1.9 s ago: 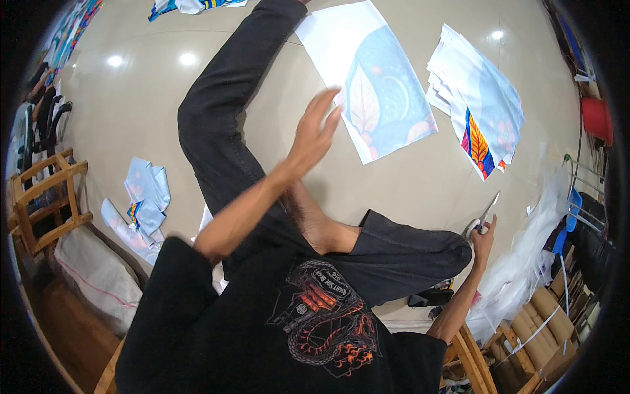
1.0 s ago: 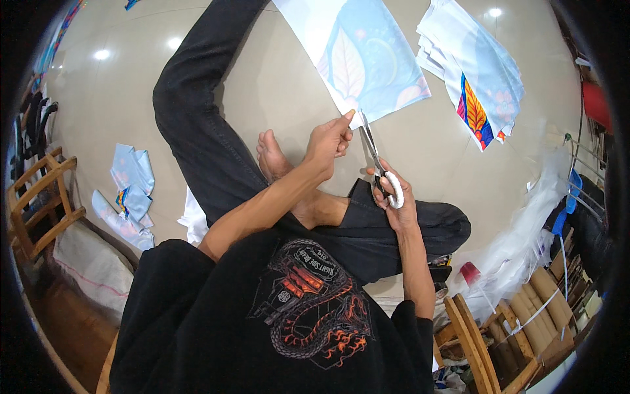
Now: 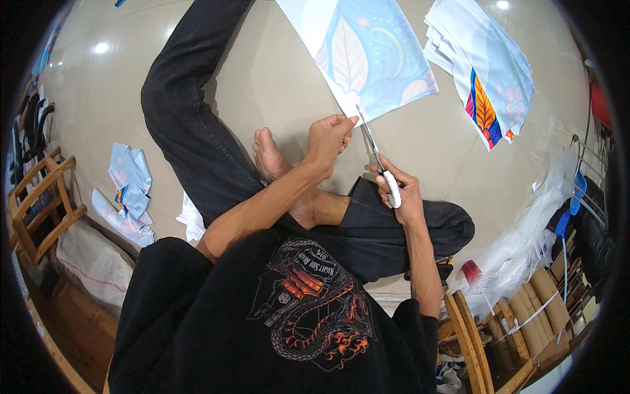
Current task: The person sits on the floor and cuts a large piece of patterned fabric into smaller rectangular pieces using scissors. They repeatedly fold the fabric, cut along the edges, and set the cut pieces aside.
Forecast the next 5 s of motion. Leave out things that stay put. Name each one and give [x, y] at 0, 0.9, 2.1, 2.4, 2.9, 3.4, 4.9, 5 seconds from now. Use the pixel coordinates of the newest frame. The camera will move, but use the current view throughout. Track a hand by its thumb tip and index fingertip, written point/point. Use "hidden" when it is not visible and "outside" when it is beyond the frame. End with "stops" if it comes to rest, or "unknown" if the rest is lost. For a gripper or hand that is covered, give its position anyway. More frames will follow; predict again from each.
white-handled scissors: [380, 164] [387, 147] [368, 113] [363, 111] [397, 138] [402, 141] [344, 145] [345, 145]
light blue leaf-print fabric: [369, 49] [364, 53] [368, 45] [366, 42] [358, 40] [365, 39] [352, 59] [353, 59]
narrow white fabric strip: hidden hidden [344, 104] [343, 106] [156, 223] hidden [161, 228] [161, 228]
left hand: [356, 119]/[353, 129] [357, 121]/[352, 132] [358, 123]/[357, 131] [359, 126]/[357, 135] [160, 227]/[160, 225] [318, 19]/outside [320, 97]/[320, 107] [323, 98]/[317, 109]
right hand: [376, 178]/[380, 155] [386, 161]/[382, 137] [368, 124]/[362, 104] [364, 121]/[358, 102] [394, 155]/[395, 129] [387, 153]/[408, 132] [347, 161]/[345, 139] [345, 160]/[344, 137]

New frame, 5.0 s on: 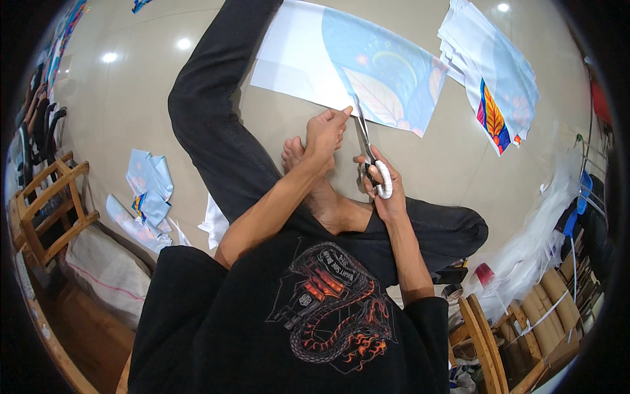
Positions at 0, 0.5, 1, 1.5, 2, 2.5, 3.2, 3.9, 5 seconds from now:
white-handled scissors: [370, 154] [370, 154] [372, 149] [368, 139] [362, 119] [355, 104] [340, 90] [326, 74] [311, 40]
left hand: [350, 109]/[344, 120] [348, 110]/[344, 121] [348, 108]/[344, 119] [348, 111]/[342, 122] [336, 107]/[342, 113] [303, 95]/[310, 97] [274, 83]/[279, 83] [268, 84]/[272, 85] [266, 87]/[279, 78]
right hand: [371, 168]/[369, 147] [369, 168]/[370, 146] [370, 163]/[370, 142] [366, 151]/[366, 129] [360, 133]/[361, 112] [354, 119]/[354, 101] [334, 103]/[341, 87] [316, 85]/[328, 73] [297, 45]/[316, 41]

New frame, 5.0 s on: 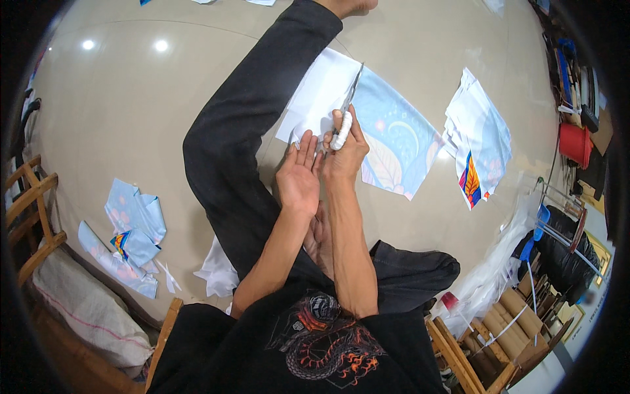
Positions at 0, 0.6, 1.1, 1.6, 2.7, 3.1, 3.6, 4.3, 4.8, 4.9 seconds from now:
white-handled scissors: [346, 106] [399, 215] [413, 253] [409, 264] [424, 229] [427, 227] [464, 225] [463, 241] stops
light blue leaf-print fabric: [394, 136] [394, 136] [394, 136] [394, 136] [389, 129] [243, 151] [141, 216] stops
light blue flower-print fabric: [480, 136] [480, 136] [480, 136] [480, 136] [480, 136] [480, 136] [480, 136] [471, 138] [469, 134] [461, 135]
wide white fabric piece: [317, 97] [331, 84] [206, 217] [227, 241] [205, 293] hidden hidden hidden hidden hidden
left hand: [291, 145]/[302, 135] [335, 111]/[334, 108] [208, 247]/[196, 238] [233, 265]/[221, 252] [393, 144]/[387, 122] [195, 196]/[201, 163] [345, 172]/[352, 134] [448, 100]/[438, 96] [440, 95]/[433, 96] [427, 92]/[420, 93]
right hand: [336, 113]/[346, 106] [395, 227]/[401, 204] [310, 232]/[307, 206] [328, 225]/[301, 233] [424, 232]/[435, 222] [420, 229]/[430, 216] [456, 236]/[467, 229] [475, 218]/[474, 217] [479, 188]/[474, 193] [477, 189]/[473, 192]

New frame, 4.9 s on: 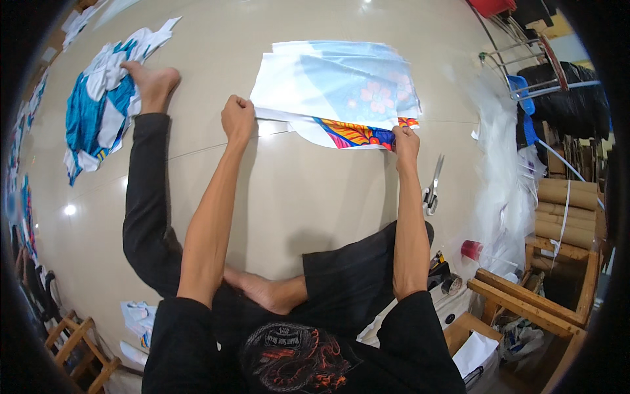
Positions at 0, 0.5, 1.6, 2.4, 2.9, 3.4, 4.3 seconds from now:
light blue flower-print fabric: [333, 97] [223, 175] [236, 155] [238, 146] [227, 154] [230, 165] [234, 173]
stack of light blue printed fabric: [345, 87] [345, 87] [393, 109] [388, 114] stops
left hand: [247, 102]/[243, 108] [169, 210]/[159, 202] [227, 153]/[205, 132] [241, 237]/[249, 225] [200, 146]/[215, 139] [181, 193]/[170, 174] [189, 208]/[181, 184]
right hand: [392, 129]/[392, 135] [303, 170]/[311, 167] [355, 109]/[372, 90] [310, 150]/[317, 152] [298, 129]/[302, 126] [308, 169]/[307, 168] [312, 190]/[309, 187]

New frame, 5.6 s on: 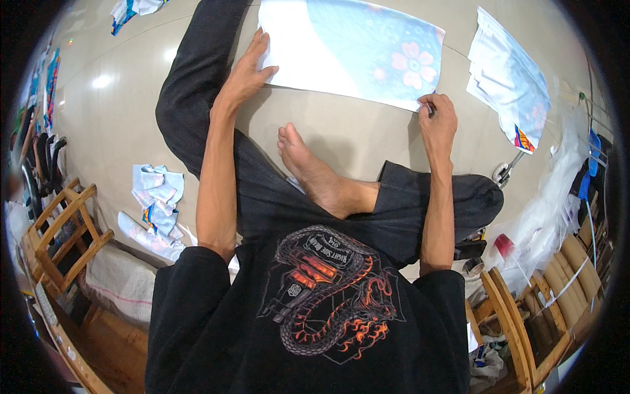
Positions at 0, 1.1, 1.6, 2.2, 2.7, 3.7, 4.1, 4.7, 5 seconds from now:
left hand: [275, 67]/[266, 34] [314, 45]/[301, 13] [337, 53]/[315, 14] [337, 52]/[314, 14] [336, 56]/[313, 16] [272, 71]/[255, 72] [270, 70]/[262, 76] [328, 42]/[307, 15] [383, 38]/[362, 3]
right hand: [427, 107]/[425, 101] [393, 119]/[400, 106] [382, 98]/[402, 82] [434, 110]/[438, 115] [433, 111]/[440, 113] [430, 108]/[435, 116] [432, 108]/[435, 116] [444, 114]/[451, 115] [511, 170]/[514, 171]

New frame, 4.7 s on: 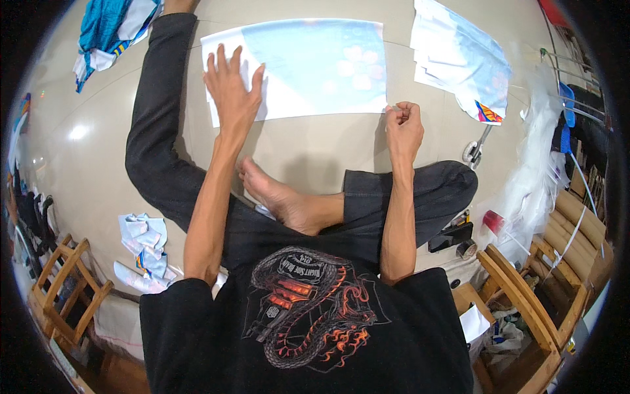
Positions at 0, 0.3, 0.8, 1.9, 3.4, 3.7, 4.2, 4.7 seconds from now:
white-handled scissors: [477, 148] [477, 148] [477, 148] [489, 180] [315, 119] [316, 119] [314, 99] [309, 88]
light blue flower-print fabric: [297, 69] [295, 69] [304, 52] [294, 36] stops
left hand: [265, 70]/[241, 48] [319, 50]/[293, 21] [343, 36]/[326, 4] [289, 9]/outside [302, 88]/[303, 99] stops
right hand: [395, 110]/[404, 109] [481, 147]/[485, 147] [477, 171]/[496, 168] [472, 200]/[489, 184] [336, 143]/[333, 120] [335, 144]/[334, 121] [343, 125]/[335, 104] [343, 119]/[334, 98]

